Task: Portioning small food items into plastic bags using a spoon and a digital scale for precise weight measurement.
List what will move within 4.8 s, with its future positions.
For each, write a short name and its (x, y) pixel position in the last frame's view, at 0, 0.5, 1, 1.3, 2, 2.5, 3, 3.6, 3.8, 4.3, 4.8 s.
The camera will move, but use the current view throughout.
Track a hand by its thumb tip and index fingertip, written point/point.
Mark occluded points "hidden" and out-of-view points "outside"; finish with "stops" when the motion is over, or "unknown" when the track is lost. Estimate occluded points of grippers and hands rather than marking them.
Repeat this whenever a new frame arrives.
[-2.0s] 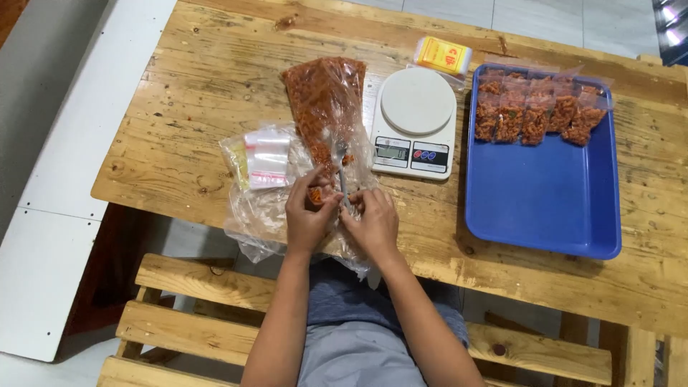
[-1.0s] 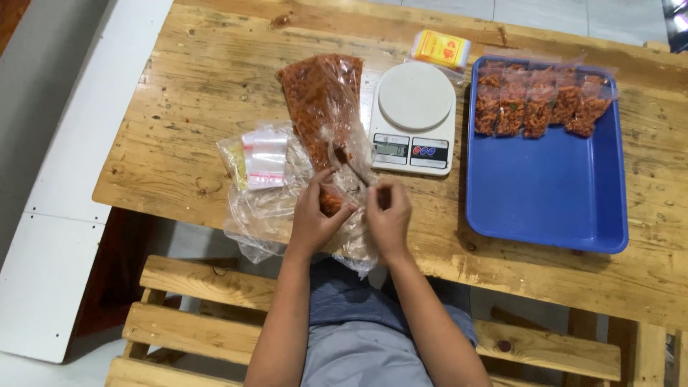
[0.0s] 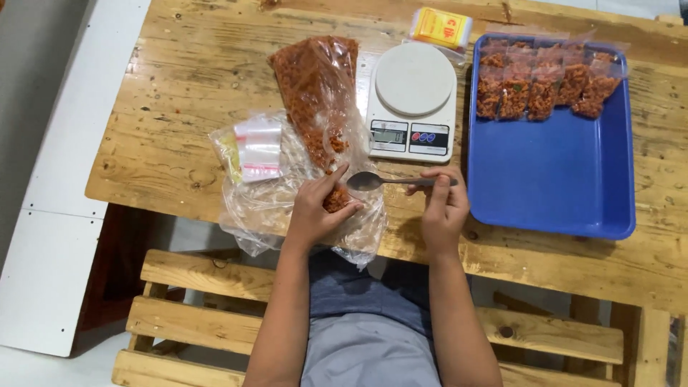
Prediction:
metal spoon: (396, 181) (389, 191) (387, 193) (384, 187) (377, 192) (385, 187) (399, 177) (369, 164) (368, 169) (347, 175) (340, 179)
small zip bag of orange snacks: (337, 199) (338, 201) (339, 203) (336, 205) (337, 203) (339, 202) (336, 202) (336, 201) (336, 201) (337, 199) (381, 170)
left hand: (361, 209)/(347, 165) (361, 214)/(351, 171) (361, 219)/(353, 175) (360, 219)/(352, 177) (361, 217)/(352, 175) (361, 217)/(353, 174) (362, 216)/(351, 173) (360, 214)/(350, 173) (362, 213)/(351, 170) (362, 217)/(350, 172) (364, 224)/(346, 170)
right hand: (448, 175)/(423, 178) (427, 180)/(404, 185) (416, 185)/(398, 191) (429, 167)/(408, 174) (404, 185)/(390, 190) (429, 169)/(411, 178) (450, 166)/(434, 171) (384, 182)/(384, 170) (392, 178)/(389, 169) (355, 205)/(359, 185) (389, 174)/(383, 165)

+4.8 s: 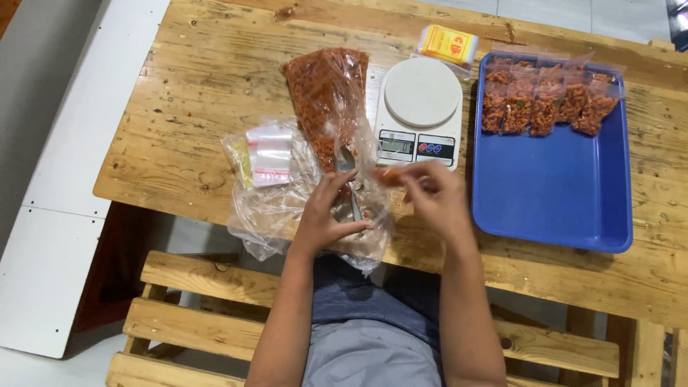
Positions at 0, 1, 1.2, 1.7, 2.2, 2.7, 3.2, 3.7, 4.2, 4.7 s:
small zip bag of orange snacks: (391, 176) (415, 112) (415, 112) (415, 113) (390, 197) (361, 215) (362, 222) (361, 224) stops
left hand: (373, 228)/(357, 175) (375, 224)/(370, 193) (375, 224)/(370, 194) (373, 225)/(369, 196) (373, 225)/(363, 183) (363, 209)/(363, 206) (362, 207)/(359, 203) (362, 205)/(357, 206) (360, 204)/(355, 206) (364, 208)/(360, 209)
right hand: (400, 180)/(395, 172) (396, 190)/(395, 186) (393, 190)/(392, 186) (408, 160)/(419, 124) (384, 186)/(380, 177) (369, 204)/(372, 197) (371, 204)/(372, 194) (366, 210)/(369, 200) (368, 210)/(372, 201) (367, 212)/(369, 195)

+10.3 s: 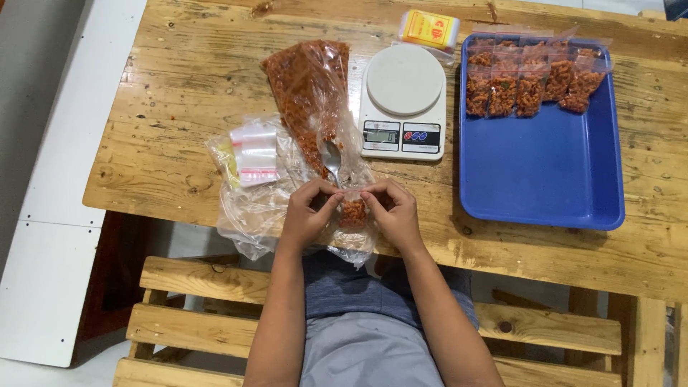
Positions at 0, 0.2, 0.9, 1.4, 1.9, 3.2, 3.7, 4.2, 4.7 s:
small zip bag of orange snacks: (353, 209) (353, 210) (352, 211) (349, 208) (361, 200) (346, 183) stops
left hand: (346, 194)/(342, 195) (347, 195)/(344, 194) (347, 197)/(343, 196) (343, 192)/(341, 195) (328, 184)/(330, 170) (360, 197)/(350, 163) (359, 198)/(348, 162) (359, 195)/(351, 171) (357, 194)/(355, 176)
right hand: (360, 194)/(362, 192) (357, 195)/(358, 192) (355, 198)/(359, 195) (342, 216)/(347, 197) (352, 210)/(355, 189) (356, 202)/(355, 177) (356, 203)/(358, 178) (355, 205)/(357, 184) (353, 203)/(355, 187)

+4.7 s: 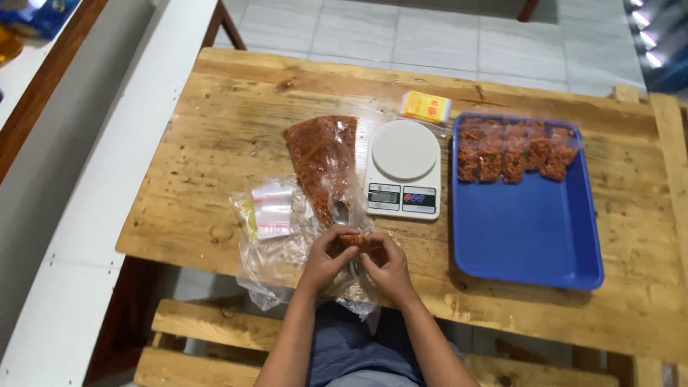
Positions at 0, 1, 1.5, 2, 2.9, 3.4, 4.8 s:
small zip bag of orange snacks: (354, 240) (355, 239) (365, 243) (372, 244) (379, 250) (469, 226) (535, 161)
left hand: (362, 249)/(360, 233) (360, 246)/(357, 228) (364, 249)/(360, 228) (365, 255)/(354, 232) (370, 265)/(367, 242) (444, 250)/(447, 233) (531, 207)/(540, 181)
right hand: (358, 256)/(360, 243) (362, 250)/(367, 238) (372, 241)/(382, 223) (370, 248)/(381, 231) (365, 253)/(371, 242) (455, 232)/(476, 221) (529, 173)/(537, 171)

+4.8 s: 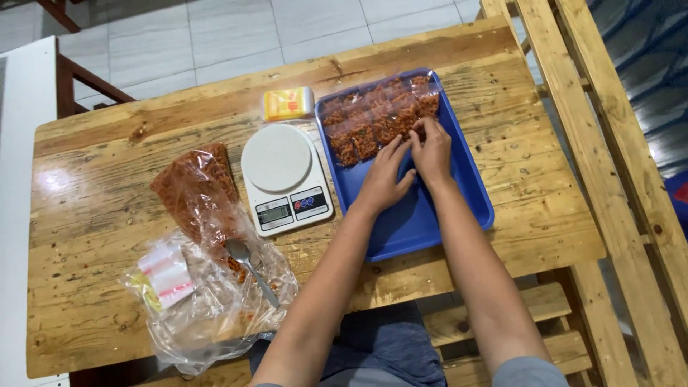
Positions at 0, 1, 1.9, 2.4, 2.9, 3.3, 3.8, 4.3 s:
small zip bag of orange snacks: (409, 118) (367, 150) stops
empty clear zip bag: hidden hidden (182, 271) (183, 268) (230, 288) (259, 267) (252, 276) (251, 297)
left hand: (412, 170)/(412, 141) (261, 315)/(241, 295) (192, 288)/(186, 289) (190, 286)/(185, 287) (173, 292)/(175, 290) (251, 290)/(236, 262) (245, 279)/(245, 281) (252, 283)/(250, 292)
right hand: (411, 130)/(416, 127) (266, 267)/(262, 244) (199, 273)/(197, 250) (199, 261)/(193, 260) (241, 266)/(245, 263) (272, 253)/(270, 257) (264, 267)/(281, 237) (249, 304)/(247, 293)

